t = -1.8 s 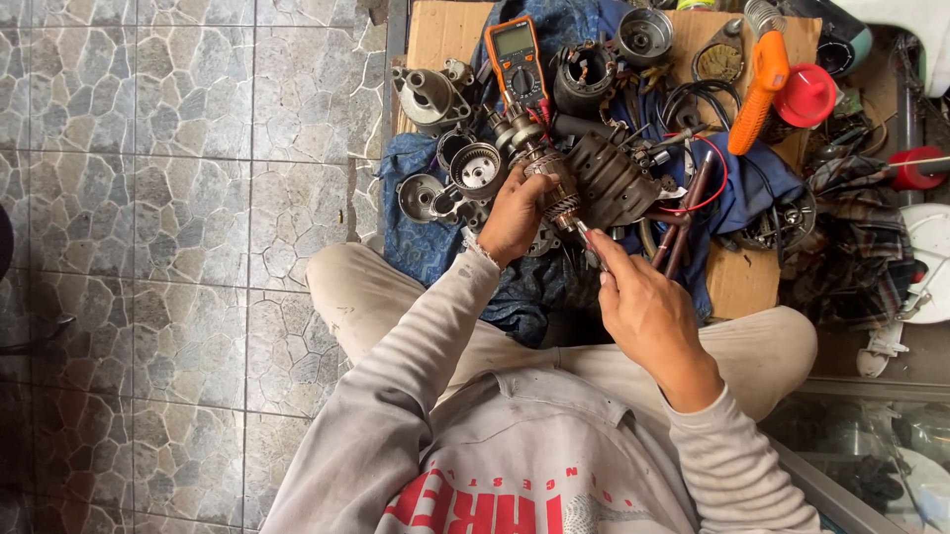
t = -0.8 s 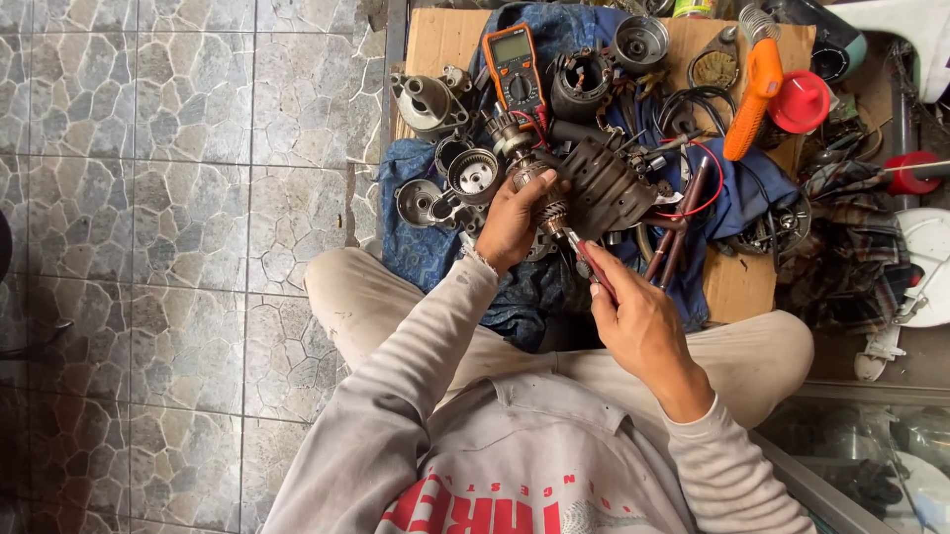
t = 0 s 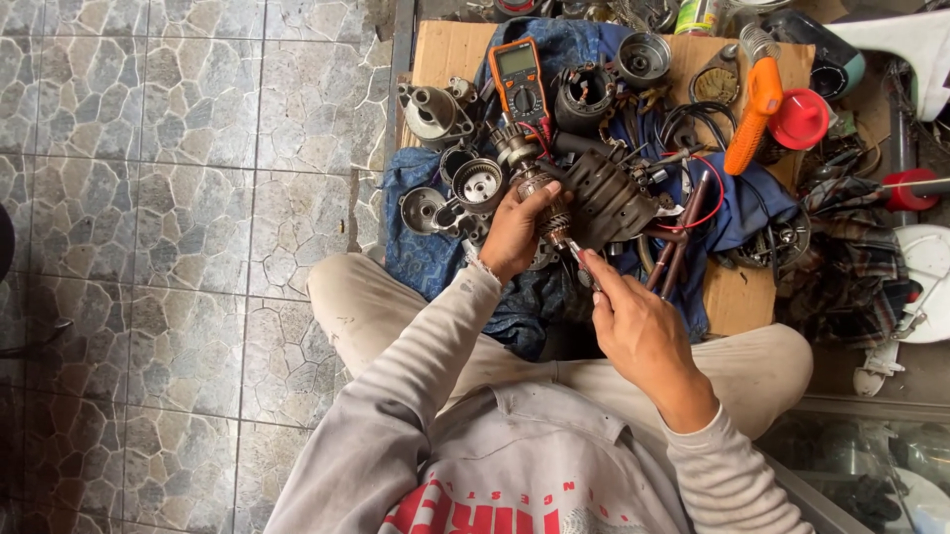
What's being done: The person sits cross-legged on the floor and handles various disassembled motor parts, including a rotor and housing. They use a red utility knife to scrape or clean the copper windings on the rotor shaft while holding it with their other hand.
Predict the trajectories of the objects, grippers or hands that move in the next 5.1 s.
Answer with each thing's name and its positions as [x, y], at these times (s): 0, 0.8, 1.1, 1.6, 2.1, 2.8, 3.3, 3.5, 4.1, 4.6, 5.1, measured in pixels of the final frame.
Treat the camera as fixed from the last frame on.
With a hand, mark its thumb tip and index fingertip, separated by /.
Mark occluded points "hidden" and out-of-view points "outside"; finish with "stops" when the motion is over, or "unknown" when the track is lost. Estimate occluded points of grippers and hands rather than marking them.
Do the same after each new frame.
red utility knife: [586, 268] [616, 271] [603, 271] [597, 268] [592, 262] stops
left hand: [557, 183]/[548, 181] [566, 171]/[546, 156] [567, 173]/[544, 162] stops
right hand: [597, 297]/[582, 251] [615, 292]/[613, 247] [602, 294]/[596, 250] [596, 290]/[589, 245] [595, 288]/[585, 246] [597, 293]/[586, 249] [596, 291]/[584, 247] stops

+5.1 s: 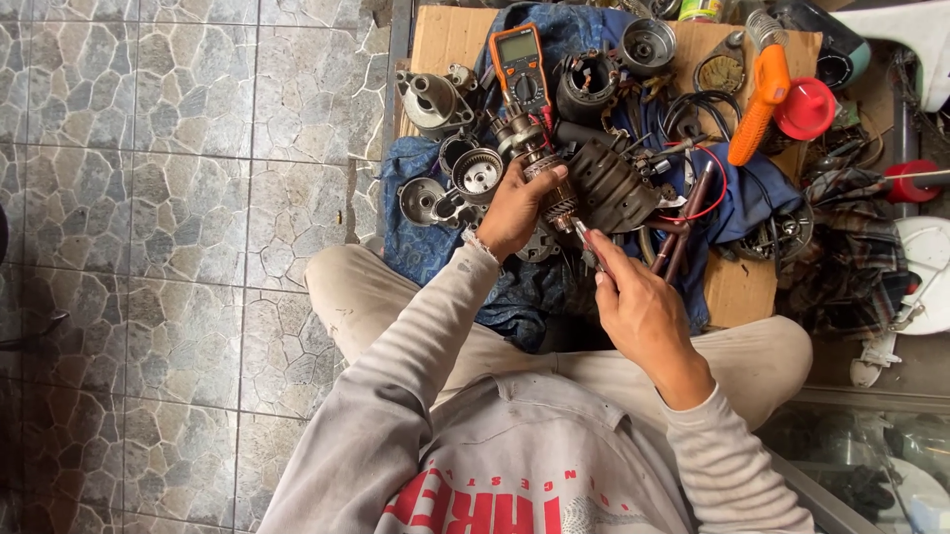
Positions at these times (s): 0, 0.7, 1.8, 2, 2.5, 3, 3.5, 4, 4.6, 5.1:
motor armature rotor with shaft: [545, 174] [541, 173] [542, 176] [542, 175] [542, 173] [503, 172] [480, 189] [481, 197] [491, 194] [493, 192]
red utility knife: [595, 254] [601, 257] [607, 260] [603, 258] [646, 242] [670, 184] [672, 193] [740, 171] [698, 208] [610, 226]
brown ribbed metal cover: [613, 185] [613, 185] [613, 185] [613, 185] [613, 185] [592, 195] [592, 187] [651, 144] [660, 136] [656, 134]
left hand: [564, 167]/[547, 156] [561, 167]/[546, 157] [563, 169]/[545, 156] [565, 169]/[546, 156] [565, 171]/[547, 156] [527, 159]/[509, 132] [501, 178]/[481, 153] [494, 193]/[484, 160] [510, 184]/[490, 164] [514, 182]/[493, 164]
right hand: [600, 279]/[588, 232] [603, 281]/[595, 235] [605, 282]/[595, 237] [604, 282]/[594, 237] [629, 258]/[639, 233] [638, 199]/[667, 193] [639, 187]/[665, 180] [713, 155]/[732, 154] [675, 185]/[699, 176] [591, 248]/[611, 235]

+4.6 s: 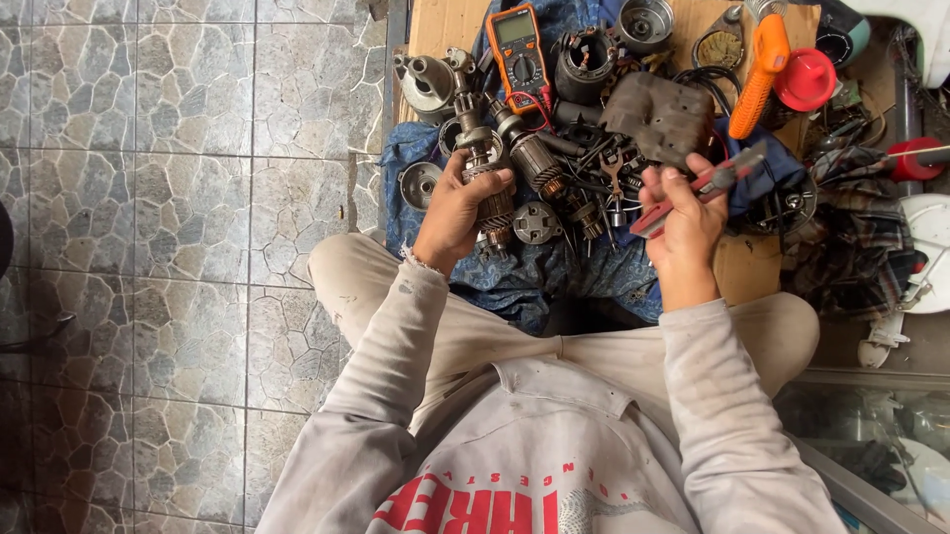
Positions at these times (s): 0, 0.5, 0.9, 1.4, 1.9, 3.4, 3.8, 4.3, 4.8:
motor armature rotor with shaft: [487, 181] [489, 179] [472, 181] [470, 185] [451, 175] [473, 184] [478, 187] [498, 180] [528, 137]
red utility knife: [698, 191] [609, 214] [590, 220] [641, 186] [599, 185] [576, 232] [566, 224] [541, 264] [599, 223]
starter pinion drive gear: [586, 218] [586, 218] [582, 205] [586, 184] [581, 155] stops
small round metal end cap: [534, 223] [534, 223] [534, 223] [534, 223] [534, 223] [554, 217] [551, 218] [536, 235] [530, 236]
left hand: [506, 170]/[486, 151] [510, 168]/[489, 151] [491, 162]/[473, 145] [494, 172]/[475, 154] [468, 162]/[450, 144] [495, 170]/[478, 152] [497, 175]/[482, 160] [517, 183]/[494, 148] [549, 156]/[504, 104]
right hand: [674, 169]/[698, 159] [590, 236]/[611, 222] [578, 234]/[601, 220] [594, 204]/[624, 197] [575, 191]/[596, 185] [545, 247]/[575, 224] [550, 242]/[572, 220] [542, 267]/[540, 250] [590, 232]/[607, 210]

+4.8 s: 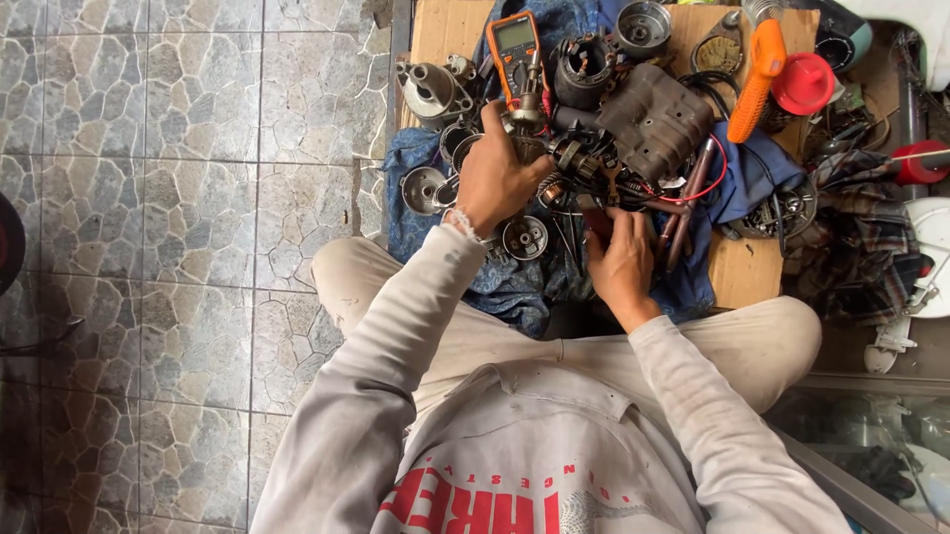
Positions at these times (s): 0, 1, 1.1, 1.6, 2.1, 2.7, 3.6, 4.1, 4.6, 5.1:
rusty forked lever: [612, 184] [612, 184] [612, 184] [612, 184] [615, 182] [627, 184] [552, 204] [552, 206] [552, 211] [539, 215]
small dark pivot block: hidden hidden hidden hidden hidden [637, 224] [611, 214] [606, 204] [605, 208] [593, 209]
left hand: [548, 159]/[503, 109] [540, 158]/[519, 118] [539, 159]/[522, 119] [543, 140]/[517, 111] [550, 143]/[508, 108] [551, 136]/[519, 103] [552, 216]/[539, 195] [558, 226]/[542, 201] stops
right hand: [590, 235]/[607, 213] [563, 232]/[568, 220] [587, 228]/[590, 214] [624, 189]/[634, 182] [602, 204]/[622, 181] [636, 207]/[643, 196] [626, 204]/[626, 191] [625, 195]/[620, 195] [597, 218]/[617, 188] [597, 215]/[599, 190]

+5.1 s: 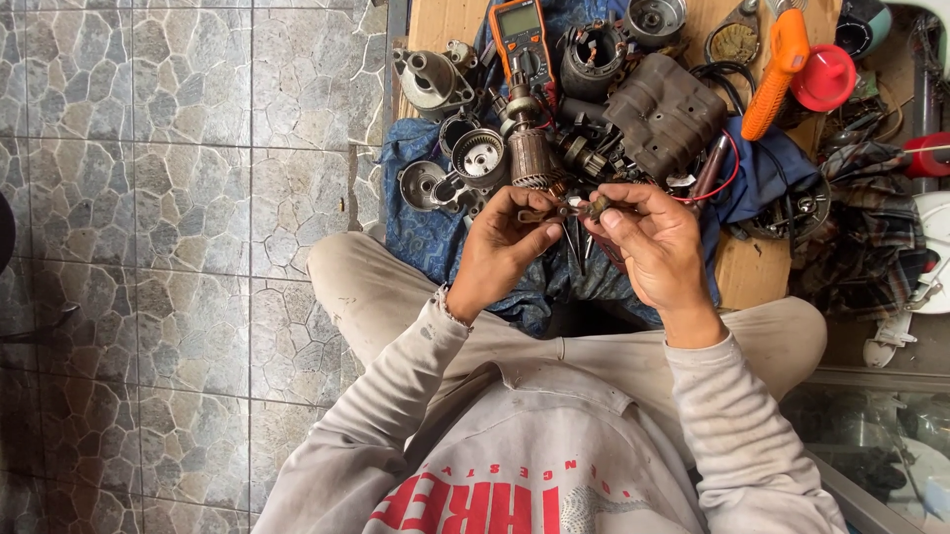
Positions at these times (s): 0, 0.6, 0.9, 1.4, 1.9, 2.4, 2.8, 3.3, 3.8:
rusty forked lever: [543, 215] [547, 219] [547, 220] [548, 217] [551, 206] [557, 210] [559, 214] [553, 228] [518, 205]
small dark pivot block: [600, 208] [587, 214] [575, 215] [575, 219] [577, 218] [568, 212] [567, 216] [591, 233] [635, 169]
left hand: [559, 228]/[546, 204] [551, 228]/[548, 210] [558, 232]/[553, 216] [560, 233]/[552, 208] [566, 230]/[555, 193] [554, 216]/[551, 189] [552, 216]/[548, 197] [565, 242]/[550, 210] [539, 211]/[526, 192]
right hand: [604, 215]/[606, 188] [598, 219]/[601, 199] [582, 227]/[586, 205] [581, 244]/[582, 212] [597, 224]/[589, 214] [591, 236]/[579, 208] [564, 247]/[572, 206] [579, 246]/[585, 223] [628, 183]/[645, 161]

